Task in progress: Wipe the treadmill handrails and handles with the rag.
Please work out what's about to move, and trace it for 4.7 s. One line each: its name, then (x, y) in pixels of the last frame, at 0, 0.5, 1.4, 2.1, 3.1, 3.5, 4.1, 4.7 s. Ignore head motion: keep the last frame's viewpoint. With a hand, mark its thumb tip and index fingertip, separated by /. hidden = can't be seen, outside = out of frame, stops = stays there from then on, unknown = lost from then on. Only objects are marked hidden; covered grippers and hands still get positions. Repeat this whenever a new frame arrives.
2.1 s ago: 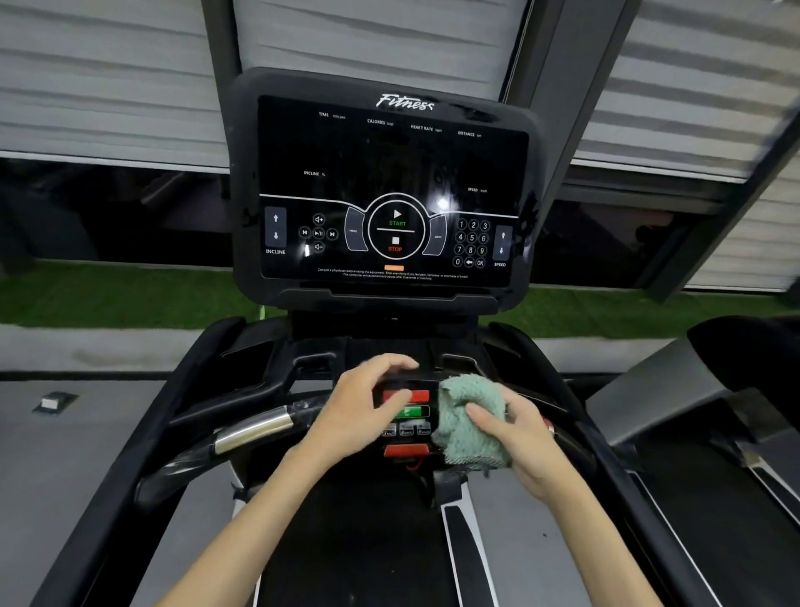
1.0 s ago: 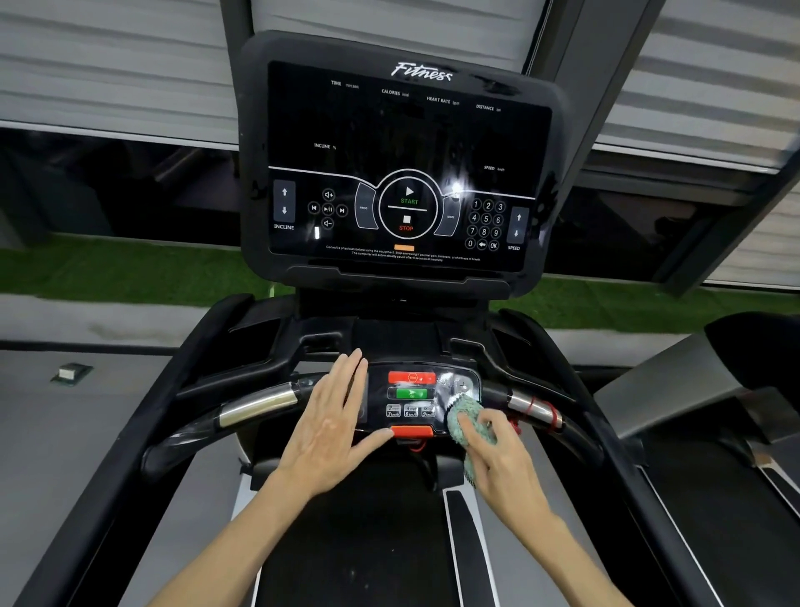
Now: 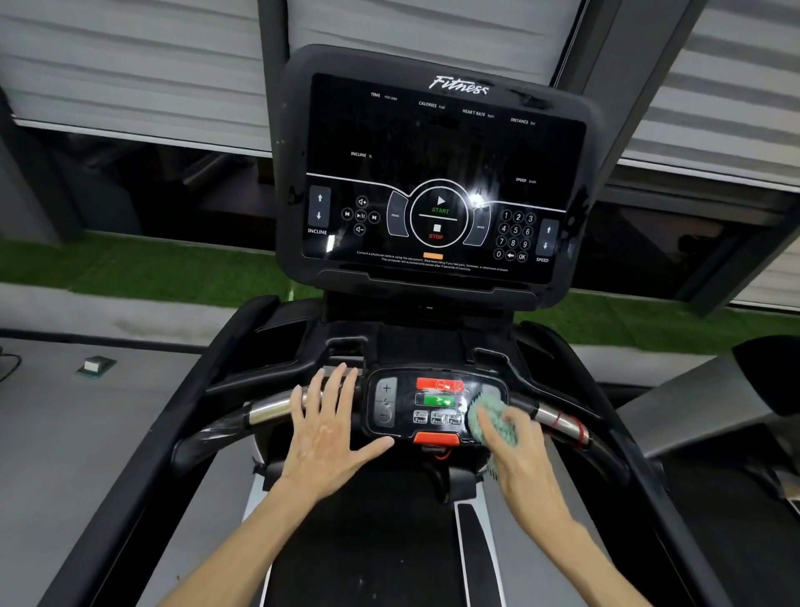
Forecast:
green cleaning rag: (488, 422) (488, 410) (469, 399) (454, 386) (420, 383) (402, 378) (378, 403) (370, 437)
left hand: (390, 435)/(350, 378) (388, 435)/(349, 379) (388, 434)/(350, 377) (388, 434)/(349, 377) (388, 435)/(349, 378) (387, 437)/(349, 378) (382, 439)/(349, 378) (372, 457)/(349, 377)
right hand: (504, 469)/(482, 412) (511, 452)/(482, 402) (462, 420)/(452, 398) (464, 419)/(438, 384) (439, 417)/(410, 383) (415, 402)/(389, 368) (390, 448)/(369, 401) (388, 478)/(362, 444)

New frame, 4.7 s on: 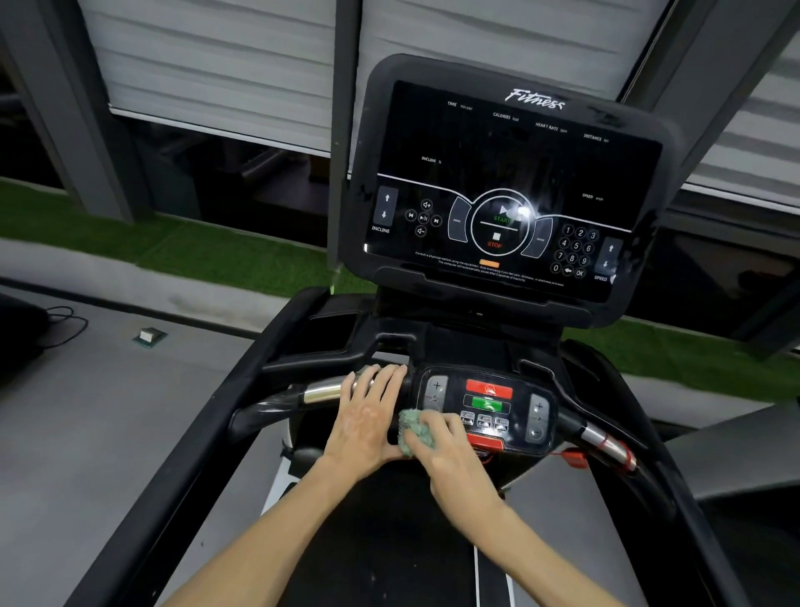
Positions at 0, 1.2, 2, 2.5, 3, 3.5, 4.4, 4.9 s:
green cleaning rag: (415, 431) (437, 401) (434, 372) (435, 376) (428, 376) (495, 440) (454, 436) (542, 420)
left hand: (414, 451)/(399, 371) (406, 385)/(428, 391) (437, 426)/(402, 369) (430, 454)/(405, 363) (427, 454)/(403, 362) (436, 444)/(400, 367) (435, 435)/(400, 369) (435, 432)/(402, 365)
right hand: (430, 473)/(408, 436) (464, 383)/(442, 380) (426, 409)/(426, 379) (445, 411)/(430, 364) (437, 427)/(428, 368) (538, 500)/(496, 430) (489, 485)/(448, 424) (567, 467)/(540, 406)

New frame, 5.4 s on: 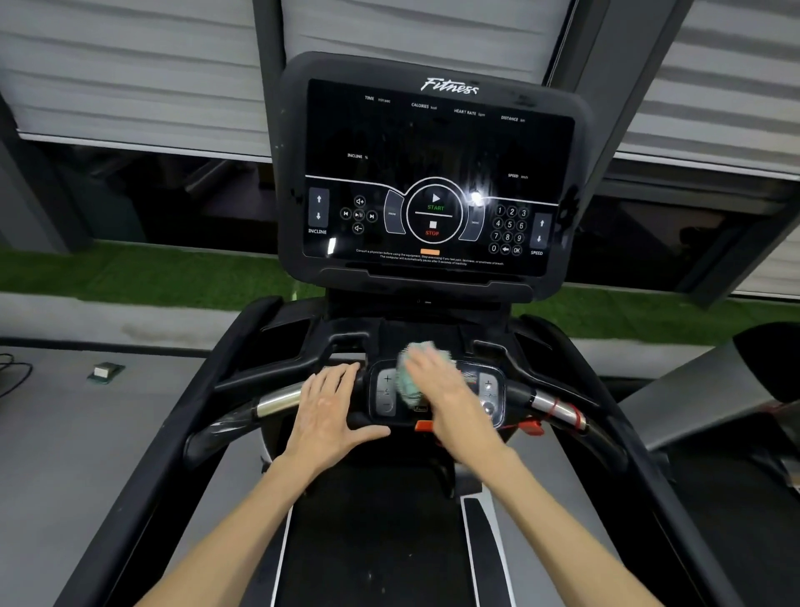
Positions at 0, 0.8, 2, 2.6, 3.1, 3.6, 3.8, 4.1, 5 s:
green cleaning rag: (416, 372) (397, 365) (490, 389) (458, 422) (480, 367) (474, 315) (461, 321) (449, 341) (406, 351)
left hand: (390, 424)/(355, 366) (394, 426)/(355, 367) (371, 438)/(353, 371) (362, 431)/(355, 372) (352, 381)/(356, 353) (405, 288)/(402, 262) (406, 275)/(408, 253) (413, 262)/(424, 240) (412, 263)/(425, 241)
right hand: (453, 402)/(413, 354) (430, 384)/(403, 341) (517, 438)/(488, 373) (495, 464)/(451, 403) (502, 394)/(480, 349) (479, 311)/(464, 299) (465, 319)/(450, 313) (454, 340)/(437, 340) (408, 344)/(393, 357)

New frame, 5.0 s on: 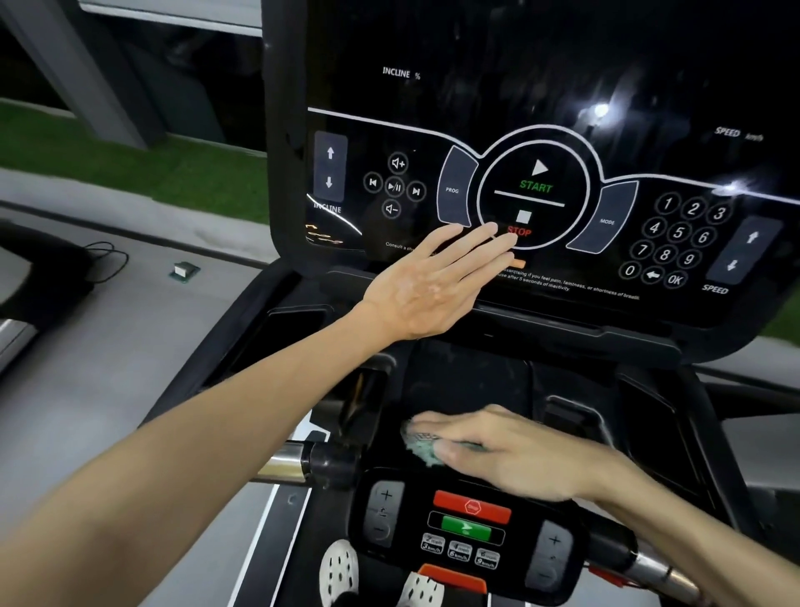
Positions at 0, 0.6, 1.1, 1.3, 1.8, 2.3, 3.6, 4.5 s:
green cleaning rag: (428, 444) (443, 450) (503, 466) (389, 447) (455, 457) (536, 476) (508, 467) (325, 501)
left hand: (472, 276)/(503, 240) (472, 272)/(496, 241) (470, 272)/(492, 243) (471, 273)/(492, 242) (472, 272)/(492, 242) (469, 272)/(498, 233) (462, 277)/(494, 238) (171, 446)/(204, 399)
right hand: (431, 442)/(407, 442) (453, 449)/(447, 470) (511, 475)/(480, 460) (399, 444)/(386, 447) (464, 457)/(440, 453) (549, 488)/(533, 515) (524, 471)/(485, 446) (359, 497)/(335, 446)

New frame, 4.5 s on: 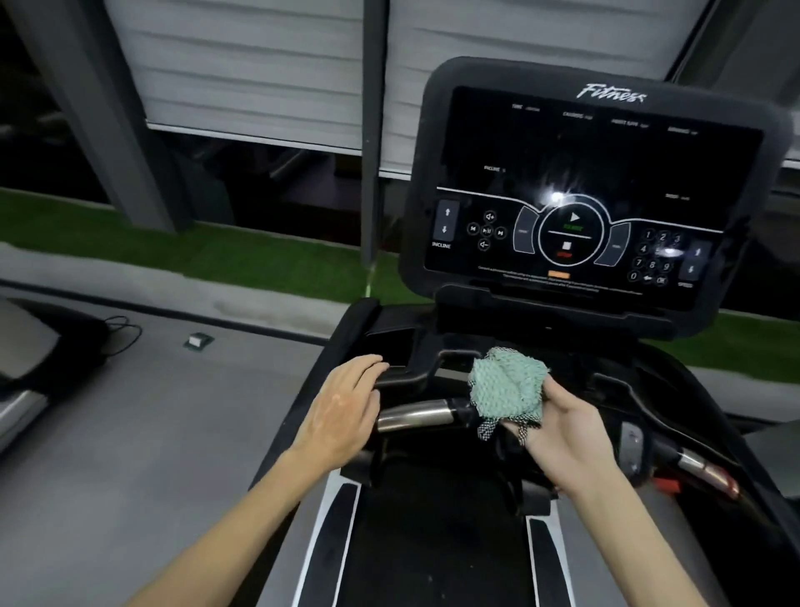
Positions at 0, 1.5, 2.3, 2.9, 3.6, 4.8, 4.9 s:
green cleaning rag: (508, 389) (472, 395) (382, 409) (382, 407) (359, 420) (320, 439) (320, 437)
left hand: (374, 390)/(382, 364) (298, 501)/(289, 461) (295, 524)/(289, 456) (301, 522)/(292, 454) (305, 506)/(290, 447) (301, 507)/(287, 446) (301, 513)/(290, 448)
right hand: (539, 370)/(503, 363) (446, 417)/(456, 398) (397, 448)/(377, 409) (400, 444)/(388, 410) (377, 476)/(352, 425) (343, 478)/(324, 432) (335, 478)/(321, 433)

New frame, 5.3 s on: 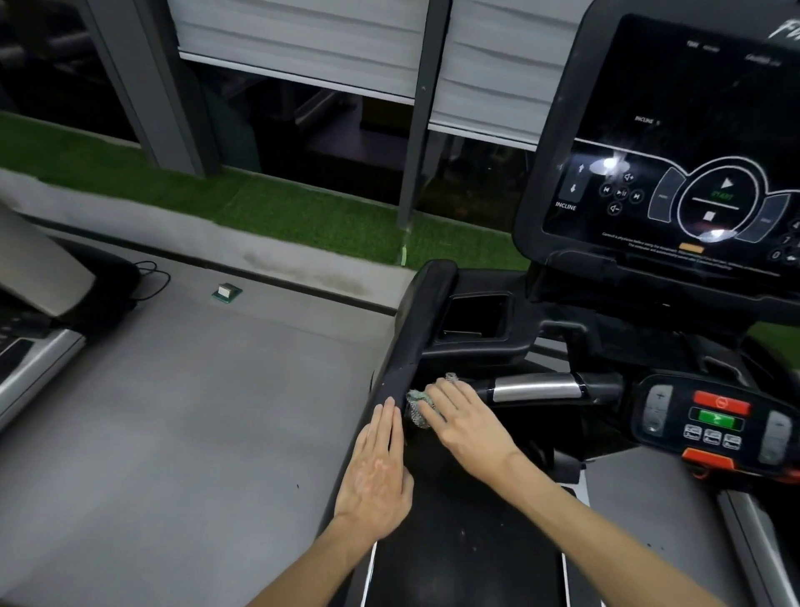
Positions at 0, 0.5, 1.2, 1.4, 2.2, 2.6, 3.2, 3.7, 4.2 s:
green cleaning rag: (422, 405) (419, 400) (417, 407) (423, 394) (435, 410) (455, 401) (507, 402) (551, 384) (571, 384)
left hand: (403, 463)/(393, 405) (404, 473)/(394, 410) (403, 466)/(394, 406) (405, 474)/(392, 411) (400, 470)/(392, 407) (402, 479)/(389, 411) (402, 479)/(390, 413) (402, 471)/(392, 413) (417, 400)/(397, 374)
right hand: (452, 439)/(432, 399) (431, 448)/(417, 404) (445, 433)/(419, 393) (423, 449)/(419, 411) (466, 442)/(439, 415) (478, 431)/(458, 415) (540, 412)/(508, 402) (600, 427)/(548, 379) (612, 434)/(578, 372)

